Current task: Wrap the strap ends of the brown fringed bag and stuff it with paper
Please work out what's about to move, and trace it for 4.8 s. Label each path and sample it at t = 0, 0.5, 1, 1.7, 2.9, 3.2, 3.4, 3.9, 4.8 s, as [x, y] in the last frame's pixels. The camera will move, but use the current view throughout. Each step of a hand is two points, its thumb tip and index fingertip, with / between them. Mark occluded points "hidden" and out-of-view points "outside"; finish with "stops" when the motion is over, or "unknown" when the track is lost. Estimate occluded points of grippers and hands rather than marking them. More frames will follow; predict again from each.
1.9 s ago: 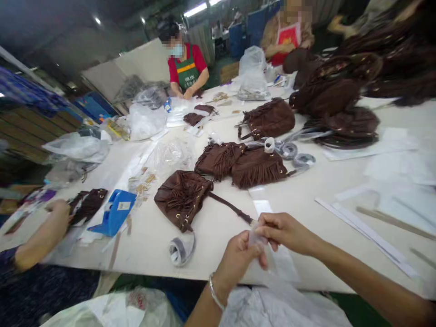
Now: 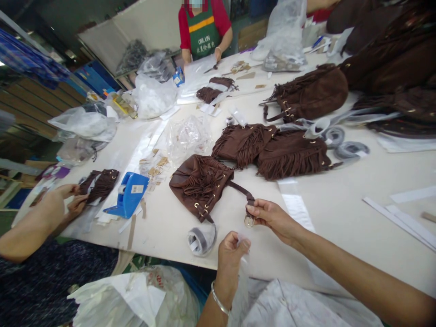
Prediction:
clear plastic strap sleeve: [242, 268] [253, 259] [255, 255] [254, 248] [258, 247] [259, 245] [263, 239] [261, 235] [263, 230]
left hand: [249, 240]/[244, 244] [250, 235]/[251, 239] [249, 229]/[258, 231] [244, 224]/[255, 222] [248, 215]/[246, 210] [247, 209]/[251, 211] [250, 210]/[249, 212] [241, 204]/[248, 205] [253, 208]/[255, 209]
right hand: [249, 208]/[251, 211] [245, 214]/[253, 219] [246, 215]/[251, 228] [241, 210]/[244, 218] [256, 219]/[259, 223] [258, 218]/[260, 223] [260, 213]/[260, 218] [255, 208]/[256, 213] [244, 200]/[251, 203]

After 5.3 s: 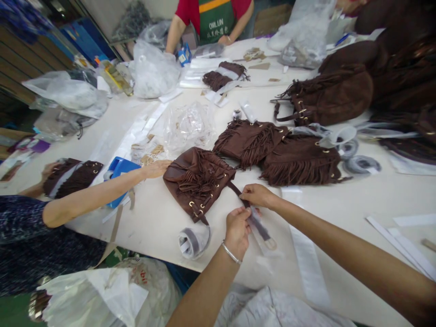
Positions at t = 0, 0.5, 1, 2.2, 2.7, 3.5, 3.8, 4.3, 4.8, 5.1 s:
brown fringed bag: [198, 181] [201, 183] [197, 184] [199, 189] [200, 189] [201, 196] stops
clear plastic strap sleeve: [264, 236] [259, 227] [259, 233] [264, 274] [259, 269] [260, 269] [264, 267] [264, 268] [256, 266] [256, 258]
left hand: [253, 209]/[252, 209] [246, 202]/[246, 201] [237, 197]/[237, 195] [237, 211]/[238, 214] [233, 229]/[243, 232] [244, 227]/[247, 228] [247, 240]/[258, 243] [255, 244]/[262, 247] [257, 246]/[259, 251] [254, 244]/[259, 246]
right hand: [241, 199]/[246, 201] [236, 195]/[241, 199] [254, 223]/[253, 228] [264, 273]/[260, 270] [247, 250]/[248, 251] [277, 300]/[262, 286] [282, 296]/[270, 285] [287, 301]/[280, 297] [272, 282]/[255, 266] [272, 276]/[266, 277]

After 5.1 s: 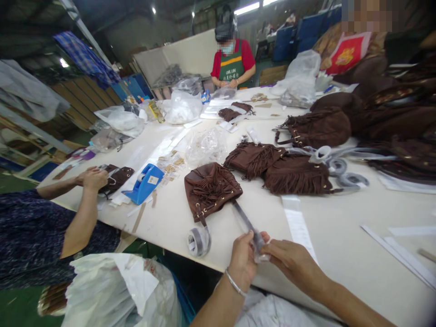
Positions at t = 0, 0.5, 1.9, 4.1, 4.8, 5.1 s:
brown fringed bag: [212, 190] [210, 189] [208, 187] hidden [221, 189] [220, 191]
clear plastic strap sleeve: [257, 241] [254, 241] [244, 234] hidden [236, 219] [236, 221]
white and tan paper strip: [427, 255] [427, 255] [427, 255] [427, 255] [419, 256] [317, 229]
left hand: [255, 230]/[259, 233] [250, 229]/[254, 230] [241, 226]/[244, 226] unknown
right hand: [269, 253]/[264, 256] [257, 242]/[263, 247] [248, 246]/[243, 233] outside outside [344, 232]/[338, 233]

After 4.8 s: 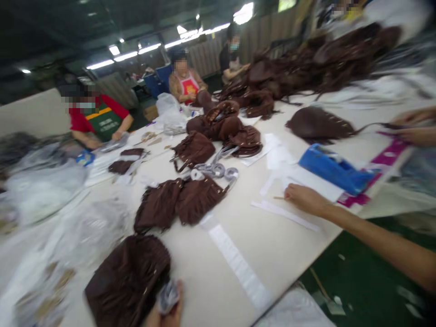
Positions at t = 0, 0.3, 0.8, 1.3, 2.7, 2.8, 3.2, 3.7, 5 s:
brown fringed bag: [129, 282] [132, 282] [133, 278] [136, 274] stops
white and tan paper strip: [281, 198] [236, 229] [196, 279] [191, 280] [195, 269] [196, 271] [194, 276] [185, 287] [201, 275]
right hand: [291, 198]/[291, 199] [236, 233]/[236, 233] [190, 267]/[190, 271] [184, 273]/[180, 281] [169, 266]/[173, 266] [170, 268]/[174, 269] [170, 272]/[169, 273] [165, 281]/[157, 286] [174, 279]/[175, 282]

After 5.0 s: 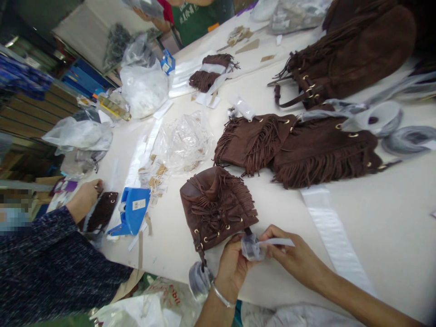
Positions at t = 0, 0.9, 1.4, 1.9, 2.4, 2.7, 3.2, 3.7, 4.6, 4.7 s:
brown fringed bag: [218, 206] hidden hidden [215, 213] [216, 207] [216, 208] [216, 208] [217, 209] [224, 211] [226, 211]
clear plastic strap sleeve: [252, 248] hidden hidden [255, 248] [253, 246] [252, 246] [249, 243] [248, 244] [262, 258] [264, 258]
white and tan paper strip: [276, 242] hidden hidden [270, 236] [272, 241] [271, 239] [267, 232] [266, 232] [268, 239] [269, 236]

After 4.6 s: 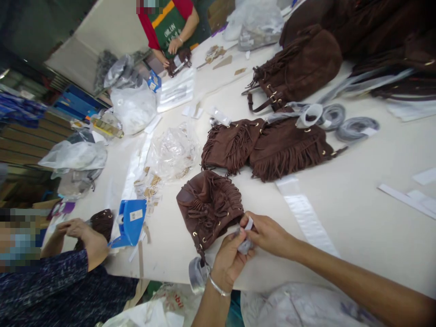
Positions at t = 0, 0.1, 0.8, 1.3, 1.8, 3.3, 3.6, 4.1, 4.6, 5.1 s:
white and tan paper strip: [248, 225] [248, 223] [250, 229] [251, 228] [252, 228] [244, 232] [241, 233] [241, 238] [242, 242] [241, 244]
left hand: [245, 229]/[250, 233] [244, 229]/[250, 232] [242, 228]/[249, 230] [240, 229]/[251, 231] [241, 230]/[250, 231] [242, 233]/[246, 233] [233, 226]/[245, 234] [248, 251]/[241, 238] [245, 241]/[237, 241] [244, 243]/[237, 243]
right hand: [247, 231]/[243, 228] [251, 233]/[244, 228] [257, 231]/[259, 236] [266, 234]/[270, 239] [261, 232]/[263, 236] [246, 234]/[243, 235] [250, 236]/[252, 241] [250, 239]/[250, 243] [256, 243]/[248, 231] [254, 252]/[252, 254]

